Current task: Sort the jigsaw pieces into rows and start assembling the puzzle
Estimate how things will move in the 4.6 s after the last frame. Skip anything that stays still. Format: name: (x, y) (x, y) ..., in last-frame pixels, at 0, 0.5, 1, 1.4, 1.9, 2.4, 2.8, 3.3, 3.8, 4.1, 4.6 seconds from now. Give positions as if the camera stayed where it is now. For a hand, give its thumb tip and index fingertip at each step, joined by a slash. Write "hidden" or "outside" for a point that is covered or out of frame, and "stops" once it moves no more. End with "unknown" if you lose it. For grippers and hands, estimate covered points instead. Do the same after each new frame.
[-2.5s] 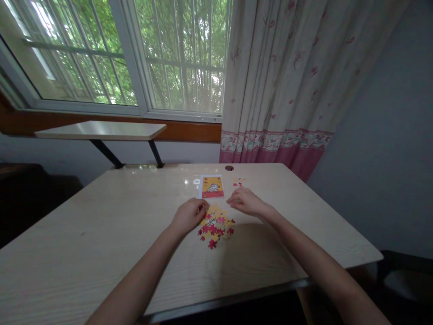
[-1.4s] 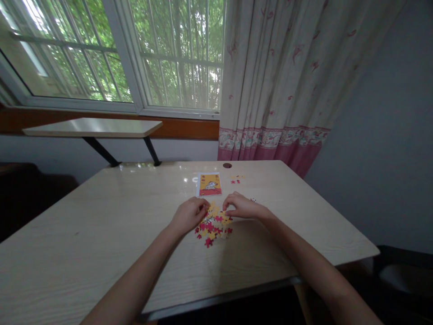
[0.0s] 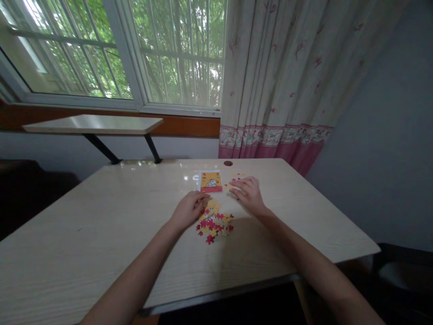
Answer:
yellow jigsaw piece: (229, 187) (237, 181) (249, 176) stops
yellow jigsaw piece: hidden hidden hidden hidden (202, 199) (212, 196) (219, 201) (218, 204) (250, 175) (256, 184) (262, 195)
left hand: (206, 201)/(211, 199) (203, 203)/(208, 202) (201, 202)/(205, 201) (201, 201)/(202, 201) (201, 201)/(202, 202) (214, 199)/(211, 198) (219, 201)/(215, 199) (218, 203)/(216, 200) (204, 198)/(204, 197) stops
right hand: (231, 191)/(228, 185) (239, 185)/(237, 180) (253, 176)/(253, 174) (253, 176)/(253, 174) (253, 176)/(252, 173) (226, 200)/(224, 193) (221, 206)/(220, 200) (224, 201)/(225, 198) (252, 177)/(249, 176) (259, 186)/(256, 185) (263, 196)/(262, 196)

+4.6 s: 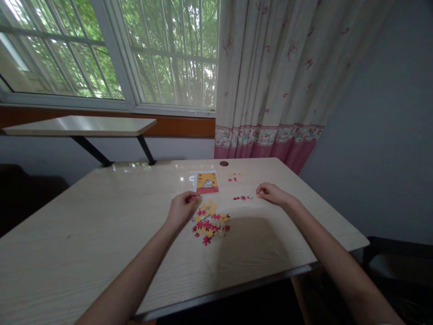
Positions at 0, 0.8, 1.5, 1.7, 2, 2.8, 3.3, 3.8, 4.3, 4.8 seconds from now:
yellow jigsaw piece: (244, 174) (244, 174) (242, 174) (242, 174) (242, 175) (243, 168) (247, 204) hidden hidden hidden
yellow jigsaw piece: (258, 194) (239, 202) (239, 206) stops
yellow jigsaw piece: (200, 196) (200, 198) (199, 199) (200, 199) (200, 199) (200, 199) (201, 196) (206, 198) (210, 204) (230, 184)
left hand: (199, 199)/(200, 197) (200, 200)/(201, 198) (200, 202)/(200, 201) (200, 202)/(201, 201) (200, 202)/(201, 201) (200, 202)/(201, 201) (202, 197)/(200, 197) (207, 199)/(204, 197) (211, 203)/(209, 197) (202, 202)/(207, 200)
right hand: (259, 195)/(258, 195) (241, 199)/(240, 199) (243, 177)/(241, 175) (244, 178)/(243, 177) (243, 177)/(244, 176) (247, 168)/(246, 168) (251, 203)/(248, 203) (234, 198)/(231, 196) (214, 211)/(211, 203) (232, 189)/(231, 182)

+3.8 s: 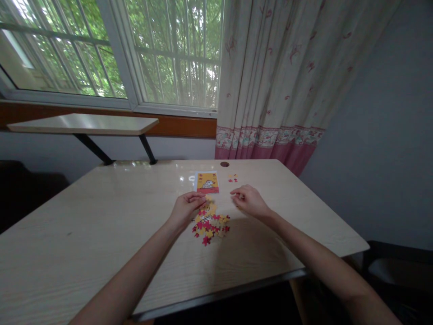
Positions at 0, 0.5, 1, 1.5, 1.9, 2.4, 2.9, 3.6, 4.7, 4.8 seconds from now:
yellow jigsaw piece: (206, 198) (211, 204) (232, 185) (240, 180) (243, 172) stops
yellow jigsaw piece: hidden hidden hidden (206, 201) (203, 199) (199, 196) (197, 199) (208, 199) (222, 196) (233, 186)
left hand: (207, 199)/(204, 197) (211, 203)/(209, 197) (202, 202)/(207, 201) (200, 205)/(208, 202) (197, 203)/(203, 199) (194, 201)/(199, 197) (196, 200)/(197, 197) (210, 201)/(206, 200) (209, 199)/(208, 197) (201, 197)/(202, 197)
right hand: (234, 198)/(231, 196) (214, 212)/(211, 203) (233, 190)/(231, 183) (239, 184)/(238, 178) (243, 176)/(243, 172) (242, 176)/(243, 174) (246, 178)/(246, 174) (222, 205)/(221, 198) (227, 198)/(224, 193) (236, 190)/(234, 185)

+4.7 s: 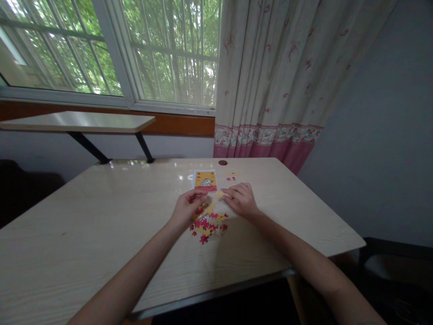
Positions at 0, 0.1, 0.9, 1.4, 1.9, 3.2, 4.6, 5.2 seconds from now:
yellow jigsaw piece: (220, 194) (230, 184) (245, 183) (255, 204) (254, 205) hidden hidden (253, 204)
yellow jigsaw piece: hidden hidden hidden (198, 200) (197, 200) (210, 201) (239, 183) (261, 202)
left hand: (206, 198)/(205, 196) (199, 196)/(199, 196) (194, 203)/(199, 202) (195, 202)/(198, 200) (196, 202)/(197, 200) (209, 202)/(207, 200) (196, 204)/(202, 201) (192, 201)/(197, 199)
right hand: (224, 196)/(222, 191) (234, 188)/(231, 183) (249, 186)/(247, 182) (257, 207)/(254, 204) (256, 207)/(254, 204) (213, 206)/(213, 199) (241, 186)/(238, 180) (264, 204)/(262, 201)

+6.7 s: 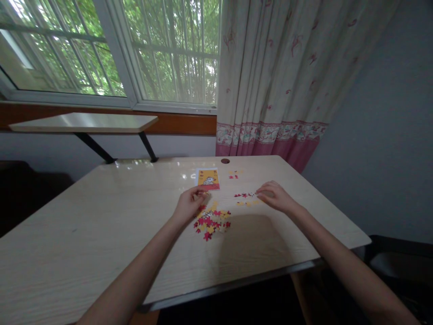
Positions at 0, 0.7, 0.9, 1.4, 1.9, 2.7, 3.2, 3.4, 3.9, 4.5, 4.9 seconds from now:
yellow jigsaw piece with dark marking: (205, 194) (214, 196) (214, 197) (216, 195) (238, 179) (249, 170) (246, 171) stops
red jigsaw piece: hidden hidden hidden hidden (202, 207) (203, 206) (203, 205) (204, 205) (204, 199) (211, 196) (211, 198)
left hand: (205, 195)/(206, 192) (214, 197)/(210, 197) (213, 197)/(210, 198) (212, 196)/(210, 196) (201, 202)/(201, 202) (202, 206)/(202, 206) (202, 206)/(203, 206) (202, 206)/(204, 206) (205, 198)/(203, 201) (211, 199)/(208, 198) (211, 202)/(208, 200)
right hand: (258, 196)/(256, 194) (216, 202)/(216, 195) (217, 201)/(216, 196) (219, 200)/(218, 192) (240, 184)/(239, 177) (250, 172)/(251, 170) (248, 173)/(248, 170) (247, 173)/(247, 170) (245, 173)/(243, 171) (212, 204)/(213, 195) (214, 204)/(212, 195)

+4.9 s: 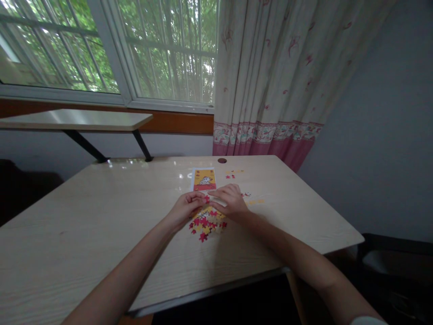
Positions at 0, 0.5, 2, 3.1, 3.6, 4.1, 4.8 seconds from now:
red jigsaw piece: (207, 199) (209, 201) hidden (239, 176) stops
yellow jigsaw piece: hidden hidden hidden (201, 206) (200, 199) (210, 202) (210, 205)
left hand: (207, 202)/(205, 200) (207, 201)/(207, 194) (198, 204)/(198, 205) (201, 206)/(200, 205) (199, 198)/(199, 201) (208, 201)/(209, 205) (210, 203)/(208, 207)

